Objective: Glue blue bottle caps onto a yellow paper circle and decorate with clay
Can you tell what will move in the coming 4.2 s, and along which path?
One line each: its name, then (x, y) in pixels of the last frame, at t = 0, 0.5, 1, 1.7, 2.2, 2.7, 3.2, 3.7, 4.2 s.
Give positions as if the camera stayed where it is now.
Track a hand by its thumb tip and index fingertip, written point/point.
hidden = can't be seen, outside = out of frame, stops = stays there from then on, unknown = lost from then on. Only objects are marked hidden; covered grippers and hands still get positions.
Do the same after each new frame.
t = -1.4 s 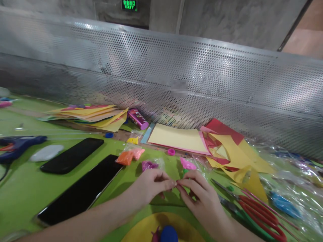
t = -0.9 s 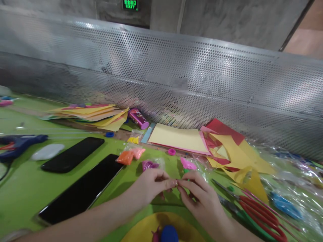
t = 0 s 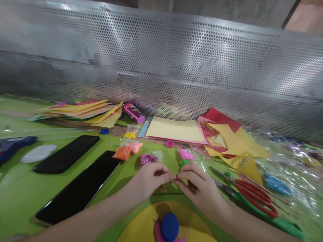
tiny googly eye sticker: (176, 177) (176, 176) (175, 175) (174, 173) (175, 176) (174, 173) (172, 169) (173, 170) (174, 172)
left hand: (178, 174)/(171, 181) (177, 173)/(171, 180) (177, 173)/(172, 179) (176, 170)/(171, 173) (177, 176)/(176, 179) (175, 172)/(175, 179) (175, 168)/(171, 174) (175, 169)/(171, 175) (175, 170)/(171, 176)
right hand: (178, 179)/(176, 181) (179, 179)/(174, 180) (180, 179)/(175, 181) (179, 176)/(177, 178) (178, 178)/(174, 177) (179, 176)/(174, 176) (180, 174)/(179, 177) (184, 187)/(179, 185) (206, 203)/(180, 186)

